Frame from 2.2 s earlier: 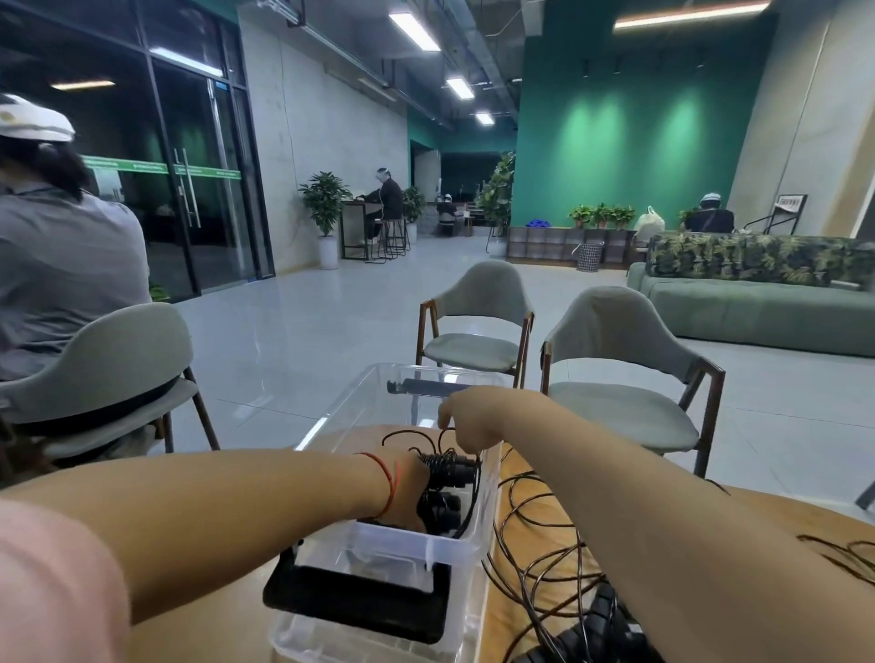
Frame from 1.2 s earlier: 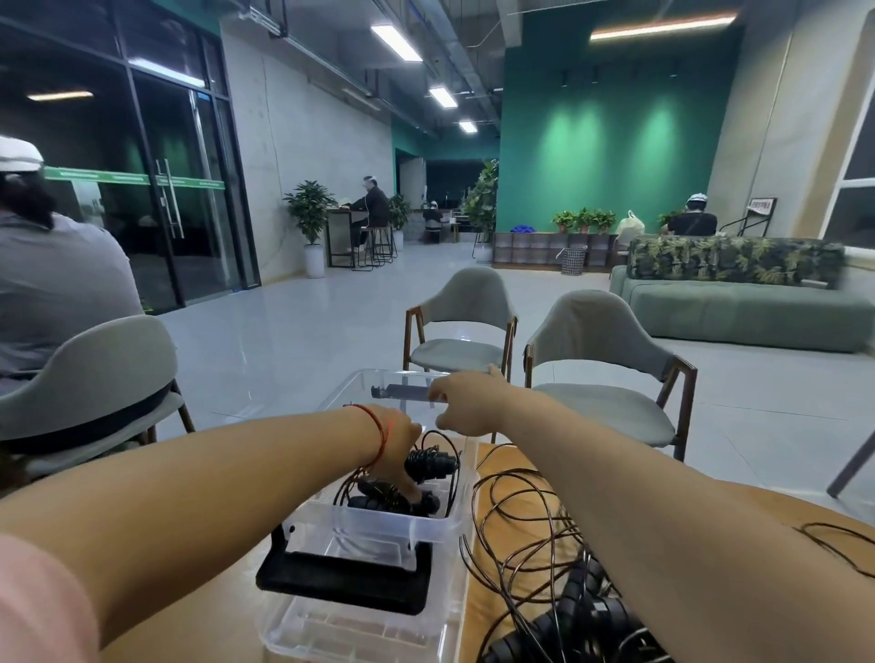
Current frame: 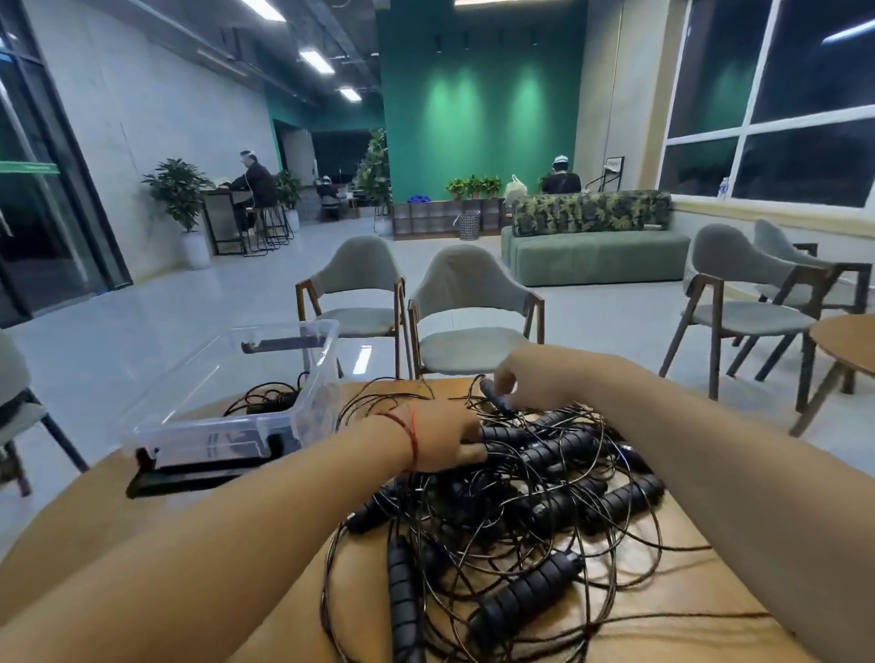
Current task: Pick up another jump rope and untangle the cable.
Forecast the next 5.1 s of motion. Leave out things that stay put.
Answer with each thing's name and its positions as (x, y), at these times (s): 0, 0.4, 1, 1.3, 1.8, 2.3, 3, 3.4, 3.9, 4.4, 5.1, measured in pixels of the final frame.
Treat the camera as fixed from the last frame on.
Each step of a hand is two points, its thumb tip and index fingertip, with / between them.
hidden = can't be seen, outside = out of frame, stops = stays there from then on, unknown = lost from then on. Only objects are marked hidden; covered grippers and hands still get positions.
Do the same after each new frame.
black jump rope with foam handles: (567, 451) (569, 463) (475, 378) (454, 352) (455, 331) (448, 296) (452, 228) (425, 292) (422, 334) (513, 500) (449, 367)
left hand: (487, 450)/(470, 442) (462, 450)/(464, 446) (446, 382)/(455, 380) (426, 353)/(450, 371) (397, 250)/(418, 273) (367, 196)/(393, 230) (448, 255)/(436, 239) (409, 239)/(426, 257) (410, 209)/(438, 245) (444, 249)/(466, 272) (423, 232)/(463, 267)
right hand: (511, 400)/(500, 396) (502, 456)/(512, 452) (456, 273)/(457, 282) (461, 237)/(462, 244) (471, 265)/(484, 242) (491, 263)/(502, 300) (493, 87)/(479, 80) (458, 274)/(466, 288) (399, 266)/(390, 294) (398, 205)/(406, 262) (426, 198)/(415, 220)

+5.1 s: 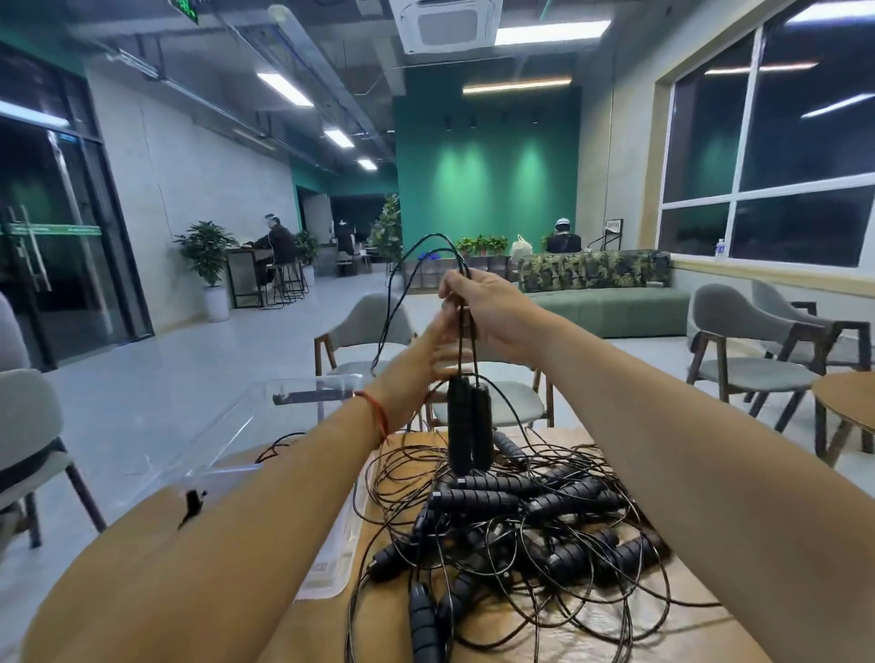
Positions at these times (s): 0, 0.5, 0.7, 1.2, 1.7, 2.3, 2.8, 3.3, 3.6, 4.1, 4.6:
black jump rope with foam handles: (469, 417) (484, 423) (465, 410) (444, 433) (461, 494) (476, 480) (484, 488) (485, 494) stops
left hand: (448, 304)/(479, 331) (471, 400)/(471, 422) (491, 447)/(462, 436) (472, 430)/(468, 433) (414, 426)/(422, 423) (445, 441)/(442, 441) (453, 391)/(459, 353) (440, 418)/(444, 420) (423, 430)/(409, 434) (410, 390)/(392, 357) (436, 440)/(454, 437)
right hand: (448, 274)/(440, 292) (460, 285)/(447, 302) (462, 271)/(443, 284) (459, 303)/(446, 310) (466, 377)/(455, 381) (475, 389)/(460, 393) (482, 399)/(468, 403) (485, 401)/(472, 406) stops

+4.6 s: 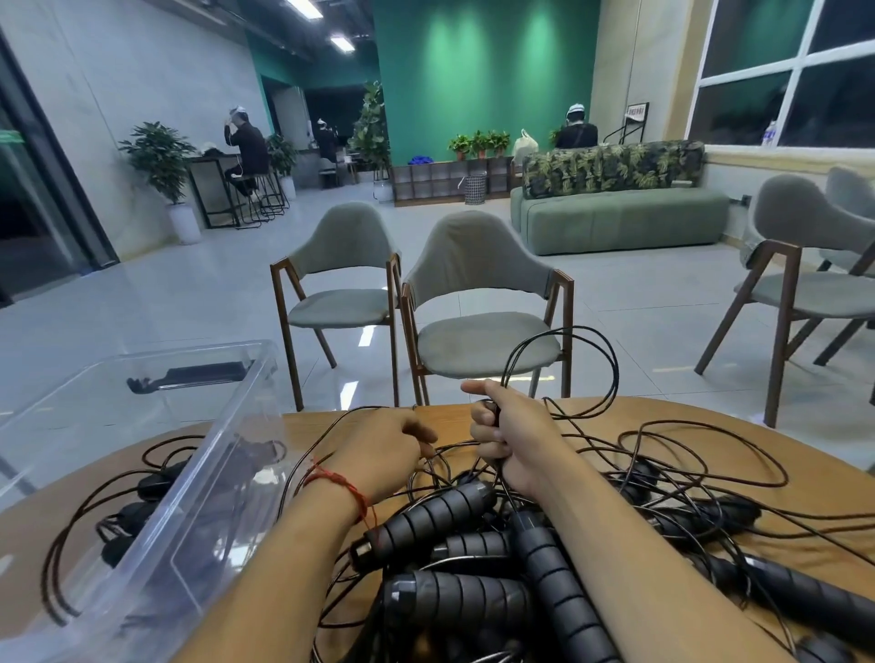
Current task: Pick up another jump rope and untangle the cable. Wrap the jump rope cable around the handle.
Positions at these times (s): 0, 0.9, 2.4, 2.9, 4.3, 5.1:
black jump rope with foam handles: (489, 543) (422, 440) (427, 397) (435, 385) (405, 416) (332, 409)
left hand: (403, 449)/(435, 441) (431, 391)/(469, 401) (361, 378)/(413, 415) (373, 384)/(410, 415) (398, 449)/(387, 411) (364, 414)/(365, 377)
right hand: (484, 387)/(464, 391) (438, 268)/(425, 281) (451, 341)/(452, 344) (465, 338)/(469, 341) (427, 372)/(421, 368) (423, 397)/(439, 429)

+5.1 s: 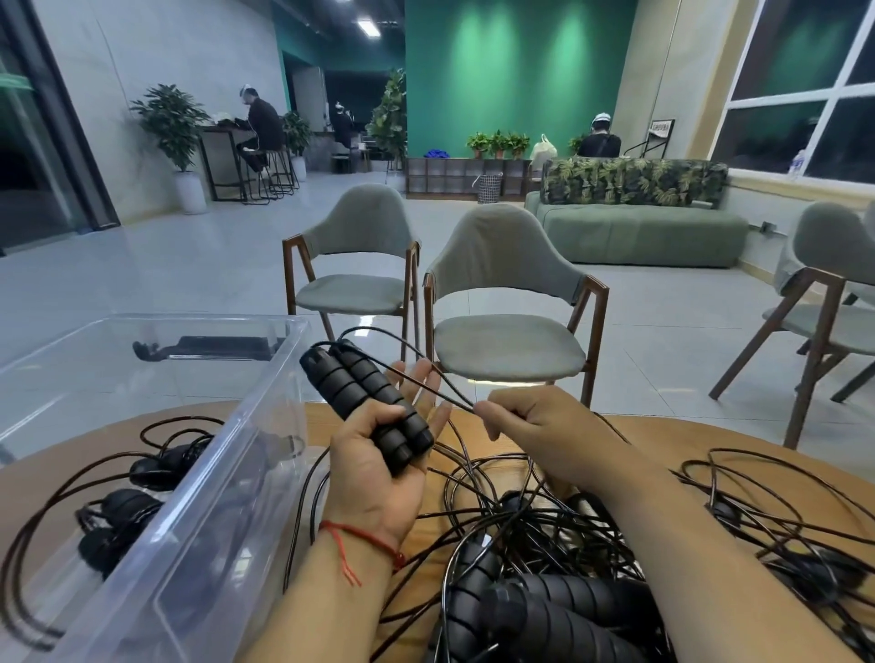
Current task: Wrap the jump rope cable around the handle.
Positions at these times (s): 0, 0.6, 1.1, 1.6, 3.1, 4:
black jump rope with foam handles: (369, 406) (433, 413) (427, 408) (391, 409) (462, 446) (482, 434)
left hand: (408, 415)/(408, 371) (441, 443)/(440, 423) (455, 450)/(450, 428) (430, 421)/(429, 374) (502, 445)/(473, 413) (460, 433)/(481, 417)
right hand: (478, 402)/(492, 441) (483, 386)/(483, 305) (504, 356)/(503, 391) (446, 423)/(462, 469) (460, 441)/(480, 448) (489, 411)/(487, 410)

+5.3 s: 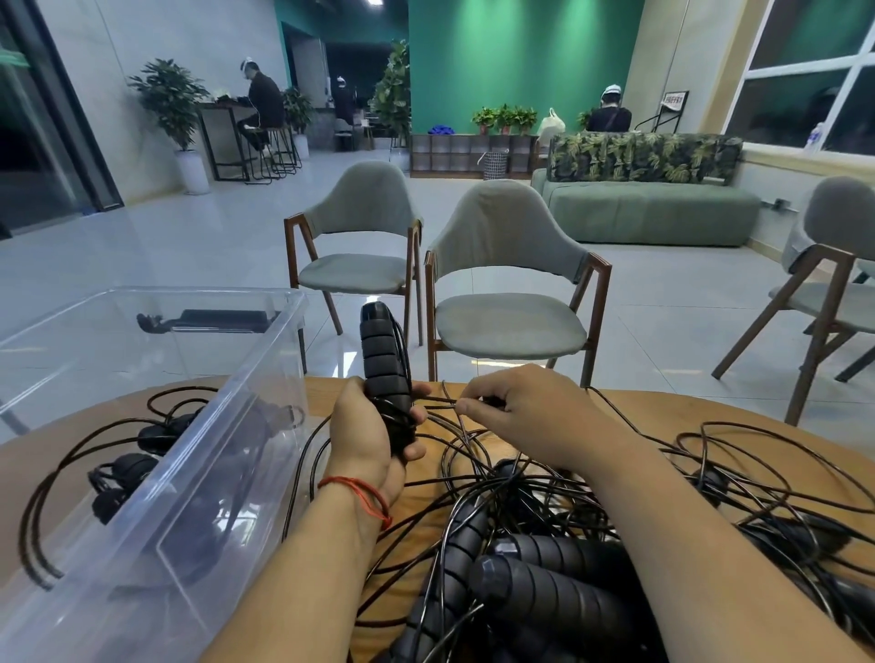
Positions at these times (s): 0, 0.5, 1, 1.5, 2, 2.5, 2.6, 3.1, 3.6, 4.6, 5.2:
black jump rope with foam handles: (388, 380) (415, 393) (476, 419) (516, 451) (514, 435) (422, 378) (394, 374) (403, 370) (459, 393) (530, 451) (410, 374)
left hand: (372, 380)/(411, 377) (379, 384)/(391, 392) (458, 395)/(488, 406) (499, 430)/(505, 400) (481, 419)/(491, 383) (395, 376)/(431, 384) (373, 375)/(411, 372) (378, 369)/(384, 351) (494, 400)/(469, 364) (520, 443)/(515, 420) (381, 361)/(422, 370)
right hand: (459, 398)/(456, 407) (436, 424)/(481, 443) (459, 385)/(472, 400) (478, 407)/(499, 405) (501, 403)/(497, 406) (450, 399)/(452, 412) (451, 401)/(466, 423) (453, 383)/(461, 392) (465, 374)/(482, 382) (514, 397)/(516, 395) (457, 385)/(455, 408)

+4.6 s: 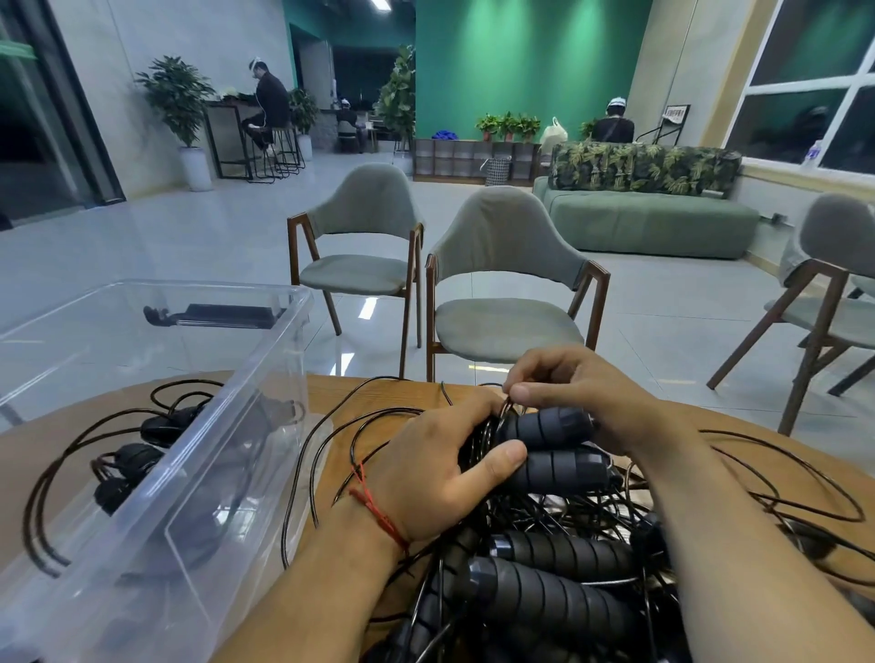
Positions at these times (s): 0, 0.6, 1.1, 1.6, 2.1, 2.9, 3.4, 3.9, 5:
black jump rope with foam handles: (526, 450) (411, 373) (386, 362) (442, 380) (505, 436) (507, 450) (504, 418) (429, 378) (404, 376)
left hand: (517, 441)/(513, 420) (383, 358)/(423, 369) (363, 341)/(389, 367) (450, 375)/(445, 348) (501, 420)/(503, 403) (509, 444)/(496, 404) (479, 408)/(490, 371) (404, 360)/(441, 373) (373, 351)/(396, 377)
right hand: (512, 397)/(514, 395) (457, 385)/(454, 407) (468, 372)/(469, 389) (461, 368)/(469, 380) (471, 401)/(496, 389) (486, 399)/(504, 405) (498, 382)/(497, 396) (463, 375)/(453, 384) (431, 409)/(454, 435)

